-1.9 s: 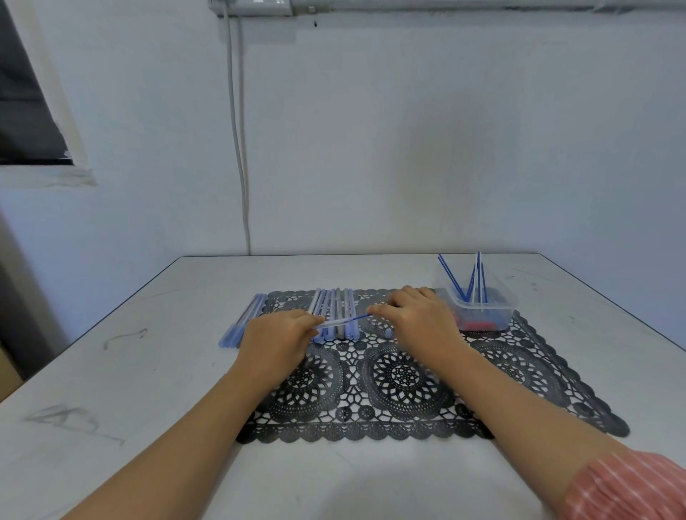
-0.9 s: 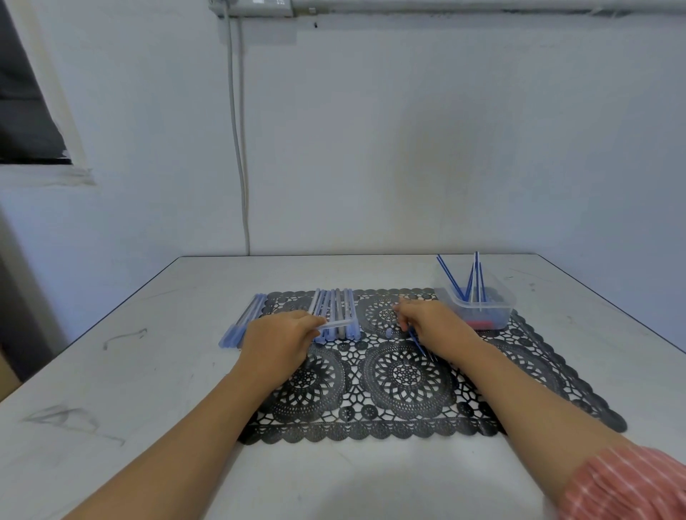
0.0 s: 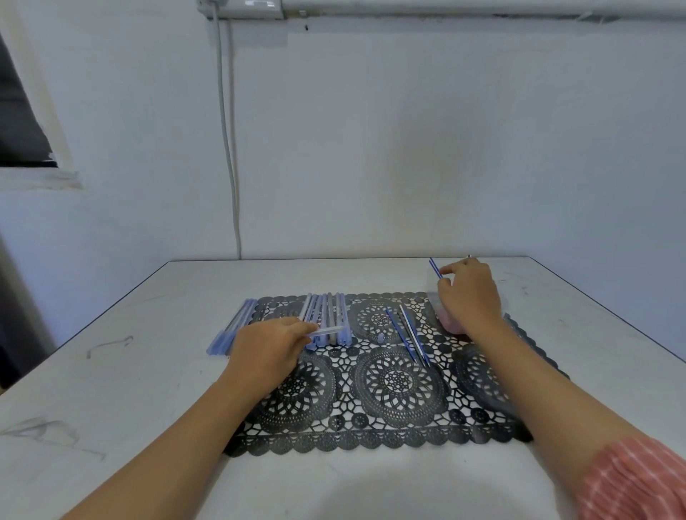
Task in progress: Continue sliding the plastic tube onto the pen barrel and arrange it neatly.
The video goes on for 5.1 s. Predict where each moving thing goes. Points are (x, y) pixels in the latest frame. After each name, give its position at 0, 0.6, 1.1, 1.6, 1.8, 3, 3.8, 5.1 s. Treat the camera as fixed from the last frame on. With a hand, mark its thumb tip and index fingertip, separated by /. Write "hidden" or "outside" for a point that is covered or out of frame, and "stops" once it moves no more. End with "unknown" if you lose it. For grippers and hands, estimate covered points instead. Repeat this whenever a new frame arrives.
thin blue ink refill: (443, 281) (442, 279) (438, 256) (367, 269) (359, 290) hidden hidden (347, 325)
right hand: (448, 276)/(442, 271) (438, 287)/(451, 305) (439, 272)/(440, 273) (387, 293)/(362, 273) (368, 313)/(352, 300) (391, 332)/(348, 311) (386, 330)/(351, 312) (365, 328)/(362, 322)

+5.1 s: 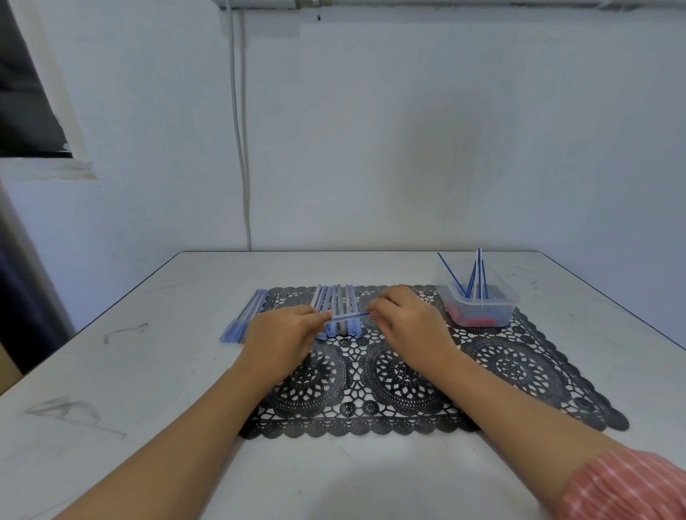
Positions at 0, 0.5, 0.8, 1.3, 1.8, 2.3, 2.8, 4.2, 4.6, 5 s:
thin blue ink refill: (357, 315) (343, 322) (343, 323) (342, 321) (342, 321) (341, 319) hidden hidden hidden hidden
small blue pen tip: hidden hidden hidden hidden (388, 324) (371, 313) stops
left hand: (319, 330)/(333, 315) (327, 329)/(335, 321) (329, 330)/(336, 320) (330, 329)/(337, 320) (328, 330)/(336, 321) (327, 328)/(333, 319) (330, 327)/(336, 317) stops
right hand: (375, 319)/(372, 312) (371, 324)/(356, 320) (371, 318)/(356, 313) (372, 315)/(365, 301) (381, 326)/(375, 314) (370, 309)/(366, 305) (371, 309)/(363, 302) (367, 305)/(369, 317) (364, 308)/(365, 309) (363, 311)/(362, 304)

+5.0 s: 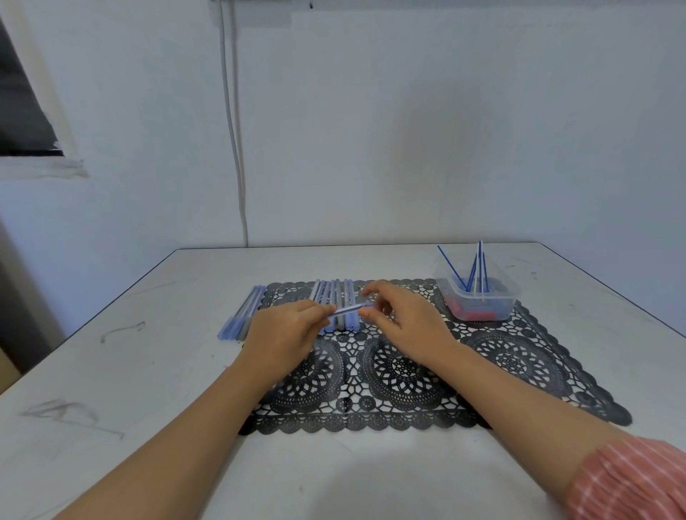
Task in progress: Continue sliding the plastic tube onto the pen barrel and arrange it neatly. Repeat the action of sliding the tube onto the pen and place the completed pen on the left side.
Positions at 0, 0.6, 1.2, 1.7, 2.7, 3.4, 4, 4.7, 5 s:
translucent blue pen barrel: (336, 312) (334, 314) (331, 316) (254, 281) (221, 313) stops
small blue pen tip: (369, 305) (366, 310) (363, 314) (284, 258) hidden hidden hidden hidden hidden
translucent blue pen barrel: (353, 299) (353, 299) (353, 299) (353, 299) (355, 304) (377, 309) (302, 296) (334, 323) (334, 318)
left hand: (331, 318)/(337, 308) (327, 320)/(335, 309) (332, 318)/(332, 314) (252, 291)/(252, 275) (219, 305)/(224, 291) (257, 297)/(245, 283) (302, 278)/(320, 287) (345, 323)/(349, 306) (335, 322)/(335, 316)
right hand: (361, 305)/(360, 298) (360, 310)/(364, 306) (360, 310)/(369, 314) (353, 329)/(344, 295) (357, 326)/(353, 316) (374, 320)/(370, 311) (337, 326)/(330, 320) (352, 314)/(348, 304) (359, 320)/(360, 311)

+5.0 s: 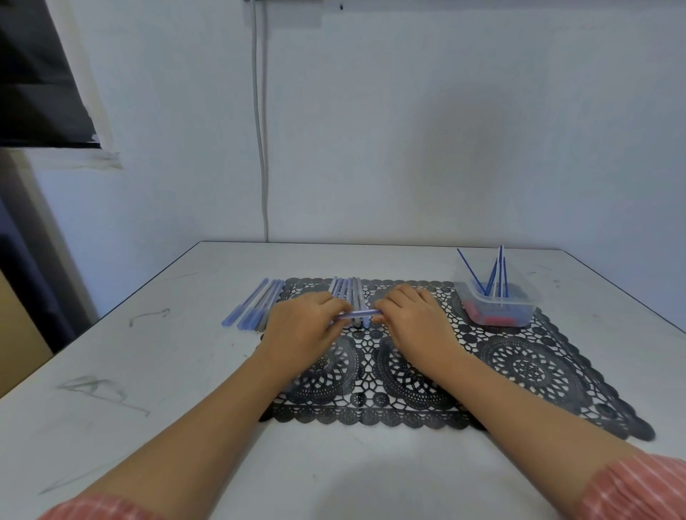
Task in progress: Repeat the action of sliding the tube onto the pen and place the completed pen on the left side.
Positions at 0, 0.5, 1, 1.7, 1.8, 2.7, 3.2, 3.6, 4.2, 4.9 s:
translucent blue pen barrel: (352, 314) (354, 315) (351, 316) (348, 316) (348, 315) (341, 307) (342, 309) (338, 302) stops
left hand: (353, 319)/(352, 312) (356, 318)/(356, 314) (355, 319)/(356, 316) (350, 318)/(350, 309) (350, 317)/(349, 308) (339, 306)/(337, 304) (341, 311)/(339, 305) (339, 303)/(337, 298) stops
right hand: (376, 319)/(377, 310) (380, 317)/(377, 309) (383, 315)/(372, 304) (379, 313)/(366, 301) (380, 313)/(368, 302) (389, 327)/(377, 309) (391, 320)/(377, 305) (395, 291)/(387, 263) (400, 310)/(390, 311) (386, 319)/(383, 300)

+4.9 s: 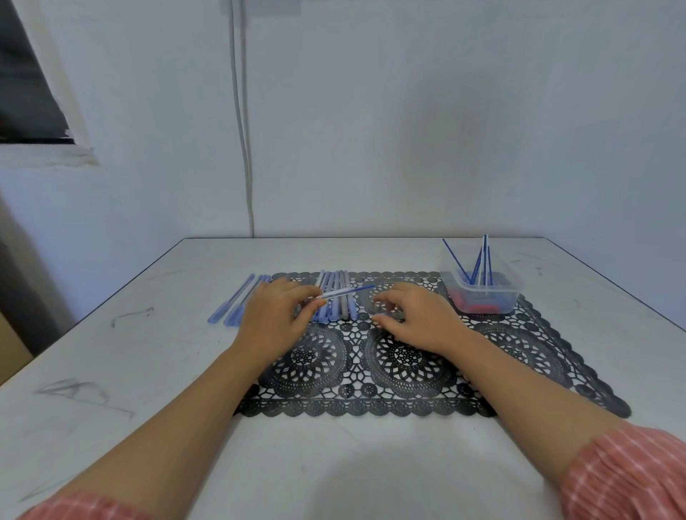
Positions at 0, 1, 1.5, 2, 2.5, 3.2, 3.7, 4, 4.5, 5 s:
thin blue ink refill: (357, 287) (350, 297) (360, 297) (412, 310) (412, 320) (388, 319) stops
thin blue ink refill: (457, 261) (457, 261) (457, 261) (457, 261) (457, 261) (457, 261) (457, 261) (455, 259) (460, 217) (404, 267)
right hand: (373, 311)/(370, 292) (365, 305)/(354, 289) (391, 307)/(368, 294) (416, 283)/(405, 284) (417, 307)/(405, 321) (443, 264)/(417, 264) (446, 262)/(458, 275) (442, 267)/(461, 276) (467, 236)/(453, 221) (401, 270)/(398, 263)

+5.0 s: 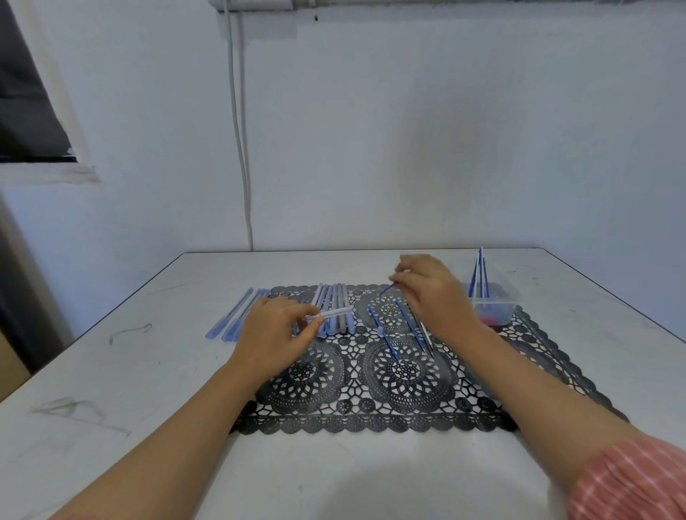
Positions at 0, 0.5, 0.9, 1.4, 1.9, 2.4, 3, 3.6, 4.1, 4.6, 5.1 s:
translucent blue pen barrel: (324, 314) (323, 314) (323, 314) (323, 314) (324, 316) (322, 313) (326, 314) (327, 319) (327, 322) (330, 329) (329, 328)
thin blue ink refill: (399, 281) hidden hidden hidden (360, 308) (371, 298) (363, 305) (348, 314) (337, 321) (339, 329) (337, 328)
left hand: (324, 314)/(325, 312) (323, 314)/(324, 311) (324, 313)/(325, 312) (325, 312)/(326, 311) (327, 316)/(329, 311) (324, 312)/(327, 308) (326, 313)/(327, 309) (328, 318)/(329, 314) (328, 323)/(328, 321) stops
right hand: (397, 283)/(394, 276) (409, 303)/(359, 297) (404, 305)/(357, 298) (399, 303)/(357, 299) (393, 306)/(361, 298) (377, 295)/(389, 289) (369, 304)/(380, 301) (372, 322)/(362, 312) (386, 327)/(358, 314) (363, 328)/(361, 327) (361, 322)/(357, 322)

